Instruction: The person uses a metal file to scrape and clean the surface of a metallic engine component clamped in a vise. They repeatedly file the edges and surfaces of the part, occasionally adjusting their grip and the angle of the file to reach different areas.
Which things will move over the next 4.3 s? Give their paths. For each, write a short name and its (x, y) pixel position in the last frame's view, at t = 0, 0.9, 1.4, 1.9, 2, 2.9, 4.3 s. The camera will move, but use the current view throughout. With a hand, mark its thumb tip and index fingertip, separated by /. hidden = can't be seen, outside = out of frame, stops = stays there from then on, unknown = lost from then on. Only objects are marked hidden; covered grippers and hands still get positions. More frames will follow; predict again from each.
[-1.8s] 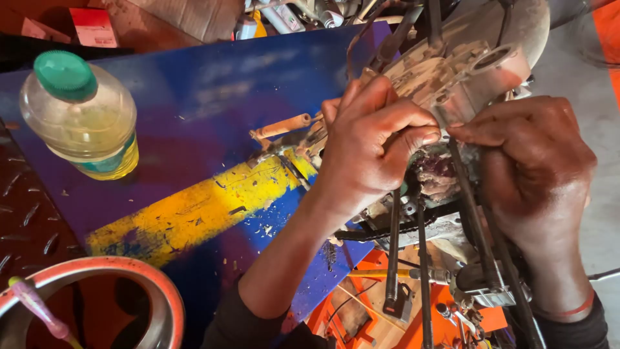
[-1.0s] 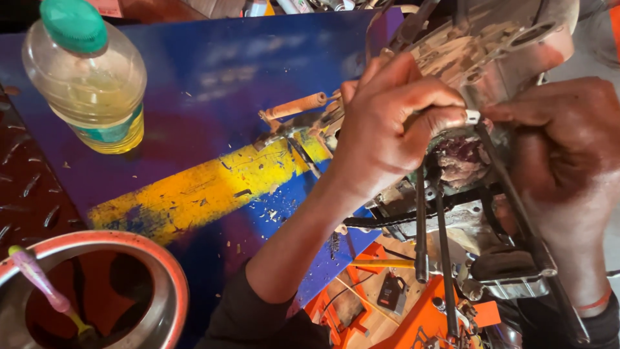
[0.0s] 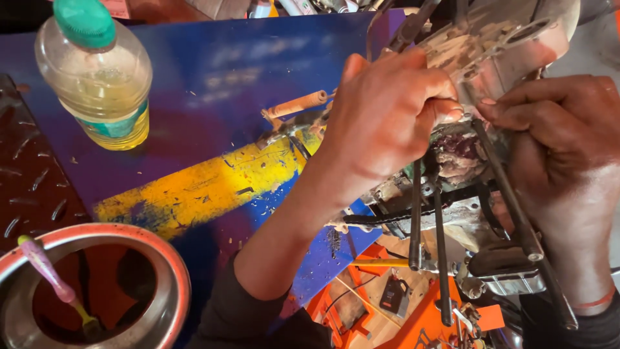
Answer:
small thin metal scraper blade: (470, 111) (469, 118) (466, 112) (466, 120) (466, 120) (460, 128) (459, 124)
left hand: (453, 109)/(446, 109) (458, 117)/(449, 111) (457, 107)/(449, 105) (459, 118)/(444, 110) (454, 117)/(443, 108) (440, 114)/(435, 116) (447, 122)/(438, 122)
right hand: (523, 120)/(496, 122) (515, 116)/(497, 132) (526, 127)/(497, 128) (504, 122)/(492, 131) (508, 127)/(493, 136) (516, 125)/(484, 125) (509, 122)/(489, 128)

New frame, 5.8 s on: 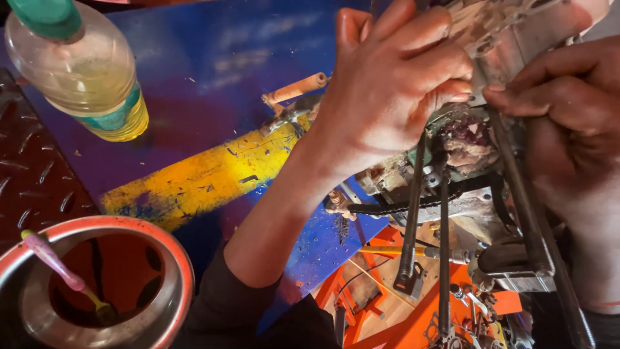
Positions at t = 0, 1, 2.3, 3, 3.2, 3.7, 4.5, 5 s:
small thin metal scraper blade: (478, 98) (481, 95) (475, 92) (470, 96) (466, 97) (464, 97) (455, 102) (463, 96)
left hand: (466, 93)/(460, 81) (464, 87)/(462, 80) (461, 88)/(451, 82) (462, 91)/(457, 83) (455, 94)/(450, 86) (449, 90)/(445, 87) (441, 104)/(439, 97) (439, 95)/(445, 89)
right hand: (517, 95)/(506, 114) (534, 95)/(509, 110) (545, 94)/(507, 97) (541, 108)/(496, 98) (534, 107)/(492, 96) (533, 104)/(495, 97) (535, 105)/(485, 87) (538, 109)/(492, 85)

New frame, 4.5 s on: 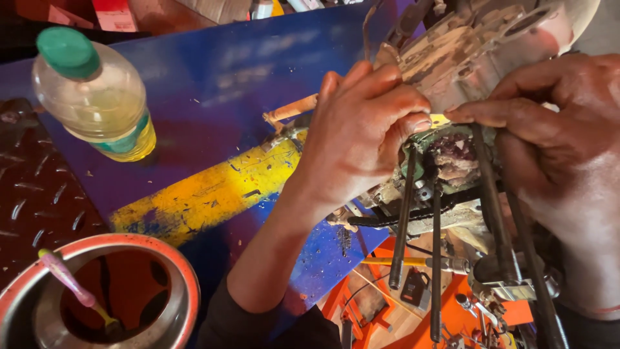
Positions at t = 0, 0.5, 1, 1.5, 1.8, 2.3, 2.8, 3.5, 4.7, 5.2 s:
small thin metal scraper blade: (439, 120) (445, 114) (442, 119) (430, 123) (429, 122) (429, 118) (426, 117) (444, 117) (442, 121) (441, 105)
left hand: (426, 122)/(424, 116) (424, 114)/(428, 109) (417, 114)/(424, 111) (411, 125)/(415, 122) (405, 121)/(413, 116) (412, 116)/(413, 116) (410, 117)/(411, 115) (407, 143)/(431, 113) (424, 115)/(426, 116) (429, 102)/(424, 100)
right hand: (514, 122)/(464, 106) (517, 124)/(472, 104) (517, 128)/(464, 112) (511, 122)/(457, 113) (500, 120)/(459, 113) (494, 125)/(460, 108) (489, 123)/(456, 109) (505, 113)/(470, 114) (500, 117)/(466, 113) (505, 115)/(468, 100)

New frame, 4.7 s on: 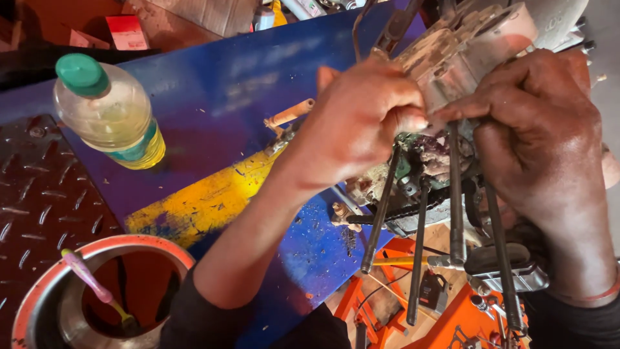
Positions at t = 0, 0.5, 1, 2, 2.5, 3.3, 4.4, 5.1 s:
small thin metal scraper blade: (431, 125) (427, 110) (426, 117) (418, 127) (419, 136) (431, 118) (438, 127) (430, 126)
left hand: (414, 120)/(415, 121) (415, 108)/(409, 106) (410, 113)/(408, 106) (395, 127)/(402, 122) (398, 139)/(406, 146) (411, 118)/(422, 107) (415, 117)/(429, 112) (416, 122)/(418, 112)
right hand: (488, 119)/(453, 117) (493, 117)/(453, 104) (475, 115)/(454, 123) (479, 129)/(441, 117) (477, 125)/(440, 124) (435, 274)/(461, 257) (402, 173)/(451, 158) (411, 178)/(440, 150)

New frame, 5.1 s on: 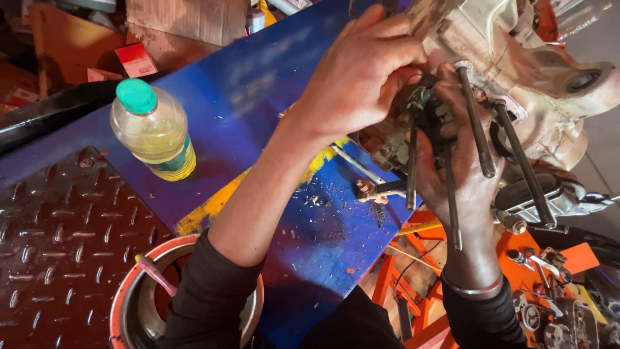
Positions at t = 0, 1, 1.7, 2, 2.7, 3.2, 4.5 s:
small thin metal scraper blade: (428, 75) (421, 78) (410, 76) (405, 75) (398, 93) (405, 81) (410, 76)
left hand: (414, 75)/(415, 64) (411, 79)/(411, 69) (401, 77)/(399, 66) (396, 76)/(394, 67) (387, 93)/(388, 87) (396, 80)/(393, 71) (395, 78)/(396, 68)
right hand: (420, 131)/(443, 94) (420, 129)/(435, 95) (411, 128)/(424, 89) (411, 126)/(423, 81) (409, 131)/(418, 85) (410, 127)/(431, 84) (415, 124)/(433, 75)

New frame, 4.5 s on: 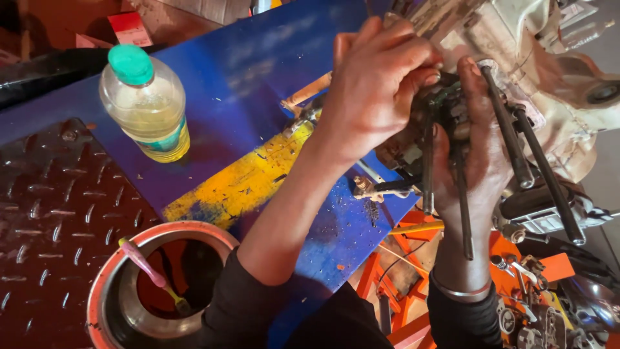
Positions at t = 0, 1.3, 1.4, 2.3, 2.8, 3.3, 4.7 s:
small thin metal scraper blade: (445, 76) (428, 86) (428, 88) (435, 73) (436, 73) (440, 71) (428, 82)
left hand: (428, 76)/(432, 66) (413, 92)/(416, 85) (414, 94)/(415, 88) (417, 77)/(424, 66) (417, 82)/(427, 63) (429, 76)/(431, 60) (421, 86)/(419, 73)
right hand: (445, 125)/(475, 76) (441, 126)/(467, 73) (440, 123)/(466, 71) (439, 118)/(475, 71) (435, 114)/(472, 70) (437, 115)/(469, 70) (437, 122)/(470, 79)

